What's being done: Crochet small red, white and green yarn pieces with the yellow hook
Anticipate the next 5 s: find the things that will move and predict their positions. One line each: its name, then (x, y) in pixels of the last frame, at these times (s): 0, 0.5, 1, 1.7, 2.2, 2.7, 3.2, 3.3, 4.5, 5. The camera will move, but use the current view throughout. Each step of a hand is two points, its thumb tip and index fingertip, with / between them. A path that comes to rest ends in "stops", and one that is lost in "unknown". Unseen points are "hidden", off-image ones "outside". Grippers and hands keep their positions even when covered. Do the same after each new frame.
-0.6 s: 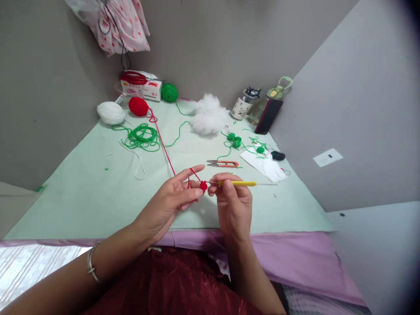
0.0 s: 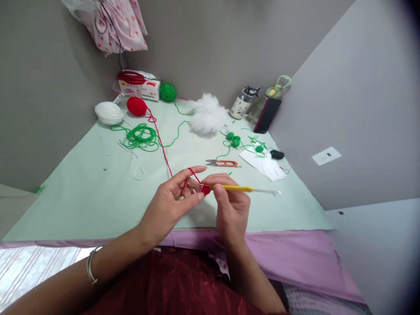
yellow crochet hook: (237, 188) (243, 183) (251, 192) (251, 191) (215, 217) (227, 209) (245, 198) (217, 224) (221, 216) (243, 195)
small red crochet piece: (205, 190) (201, 187) (201, 184) (198, 182) (200, 185) (203, 188) (201, 189) (198, 186) hidden (203, 186)
left hand: (207, 192)/(206, 168) (201, 183)/(206, 171) (202, 183)/(205, 170) (200, 182)/(205, 173) (204, 184)/(206, 172) (206, 186)/(201, 162) (200, 183)/(200, 163) (201, 183)/(198, 163) (205, 183)/(207, 171) (204, 183)/(205, 172)
right hand: (213, 185)/(205, 184) (229, 181)/(217, 182) (227, 187)/(217, 186) (229, 185)/(221, 182) (204, 193)/(198, 187) (208, 191)/(203, 183) (219, 191)/(208, 185) (203, 200)/(193, 192) (208, 192)/(202, 184) (221, 186)/(214, 183)

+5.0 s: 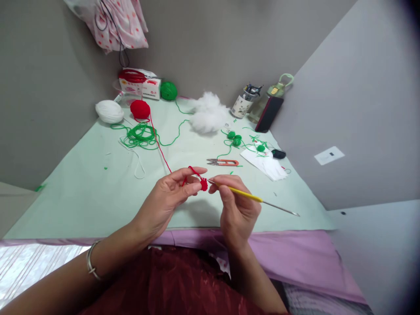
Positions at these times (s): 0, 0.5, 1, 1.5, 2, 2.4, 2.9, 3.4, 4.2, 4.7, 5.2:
yellow crochet hook: (244, 194) (244, 189) (238, 192) (238, 190) (237, 193) (239, 189) (239, 205) (240, 183) (252, 200) (246, 199) (245, 188)
left hand: (205, 182)/(205, 171) (205, 184)/(205, 170) (208, 189)/(209, 170) (208, 184)/(207, 167) (205, 186)/(204, 167) (204, 182)/(200, 162) (205, 183)/(201, 163) (205, 183)/(201, 163) (203, 182)/(196, 162) (204, 185)/(195, 160) (204, 183)/(191, 157)
right hand: (222, 185)/(215, 182) (224, 184)/(216, 181) (215, 184)/(208, 180) (217, 184)/(210, 181) (216, 184)/(209, 182) (222, 183)/(215, 182) (217, 190)/(208, 184) (232, 181)/(221, 182) (234, 193)/(222, 187) (229, 192)/(218, 184) (237, 185)/(224, 185)

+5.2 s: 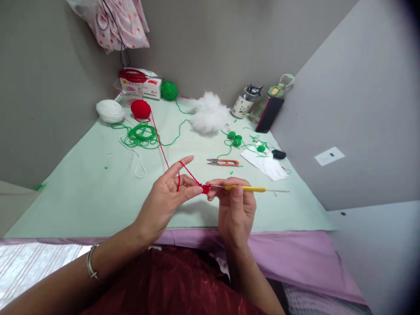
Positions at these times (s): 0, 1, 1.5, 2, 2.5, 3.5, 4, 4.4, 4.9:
yellow crochet hook: (246, 188) (250, 174) (262, 183) (252, 199) (239, 198) (259, 199) (246, 199) (242, 207) (237, 217)
small red crochet piece: (205, 189) (218, 190) (223, 186) (209, 182) (207, 181) (203, 181) (209, 185) (268, 203) (229, 188)
left hand: (205, 183)/(192, 157) (190, 144)/(179, 173) (212, 169)/(211, 188) (210, 179)/(209, 155) (209, 181)/(203, 156) (203, 178)/(206, 165) (211, 175)/(213, 161) (278, 205)/(284, 164) (213, 173)/(213, 159)
right hand: (238, 186)/(225, 185) (244, 172)/(228, 179) (249, 177)/(235, 180) (224, 187)/(216, 181) (214, 185)/(207, 177) (229, 189)/(217, 185) (219, 186)/(210, 182) unknown

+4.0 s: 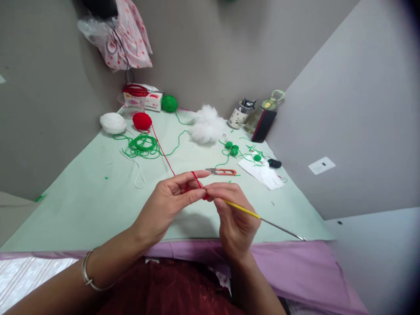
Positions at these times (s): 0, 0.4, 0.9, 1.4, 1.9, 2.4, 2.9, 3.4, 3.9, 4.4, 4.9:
yellow crochet hook: (242, 209) (238, 217) (234, 227) (216, 229) (249, 208) (220, 228) (225, 222) (244, 187) (253, 206) (220, 227) (240, 189)
small red crochet piece: (207, 196) (260, 214) (226, 199) (208, 191) (199, 187) (201, 189) (202, 192) (202, 195) (199, 189) (200, 191) (201, 193)
left hand: (209, 186)/(211, 172) (268, 216)/(272, 178) (211, 184)/(211, 170) (208, 188)/(206, 167) (198, 182)/(200, 168) (206, 189)/(207, 172) (204, 190)/(203, 171) (200, 186)/(203, 172) (201, 186)/(204, 174) (206, 187)/(205, 172) (202, 185)/(204, 172)

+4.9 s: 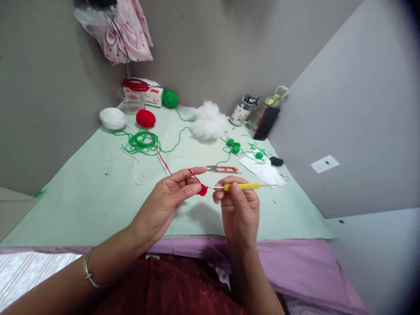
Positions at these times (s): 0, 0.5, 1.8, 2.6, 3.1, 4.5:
yellow crochet hook: (243, 186) (247, 191) (243, 187) (229, 205) (232, 194) (241, 194)
small red crochet piece: (203, 190) (201, 187) (202, 195) (201, 192) (208, 197) (207, 193)
left hand: (204, 182)/(205, 169) (202, 181)/(201, 167) (208, 191)/(204, 168) (209, 194)/(190, 156) (201, 187)/(198, 165) (205, 188)/(197, 166)
right hand: (232, 183)/(225, 184) (231, 186)/(222, 184) (234, 184)/(225, 186) (204, 197)/(202, 194) (211, 193)/(216, 190) (218, 189)/(215, 186)

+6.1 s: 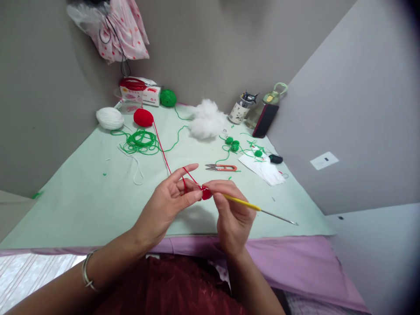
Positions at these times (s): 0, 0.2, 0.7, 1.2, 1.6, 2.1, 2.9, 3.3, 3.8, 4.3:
yellow crochet hook: (241, 202) (217, 231) (246, 188) (249, 187) (243, 204) (212, 229) (300, 231) (247, 226) (250, 196) (250, 191)
small red crochet piece: (206, 192) (206, 191) (201, 194) (198, 190) (209, 194) (204, 190) (237, 219) (209, 199) (201, 191) (196, 187)
left hand: (205, 190)/(198, 165) (205, 190)/(201, 169) (202, 186)/(203, 168) (200, 185)/(204, 174) (206, 192)/(207, 175) (205, 187)/(203, 167) (236, 220)/(247, 187) (212, 188)/(213, 173) (204, 184)/(205, 169) (200, 181)/(204, 169)
right hand: (214, 192)/(206, 190) (205, 201)/(199, 192) (229, 187)/(221, 188) (237, 183)/(227, 185) (215, 190)/(211, 186) (205, 201)/(195, 195) (267, 222)/(255, 222) (219, 200)/(214, 193) (231, 189)/(223, 186) (235, 186)/(226, 186)

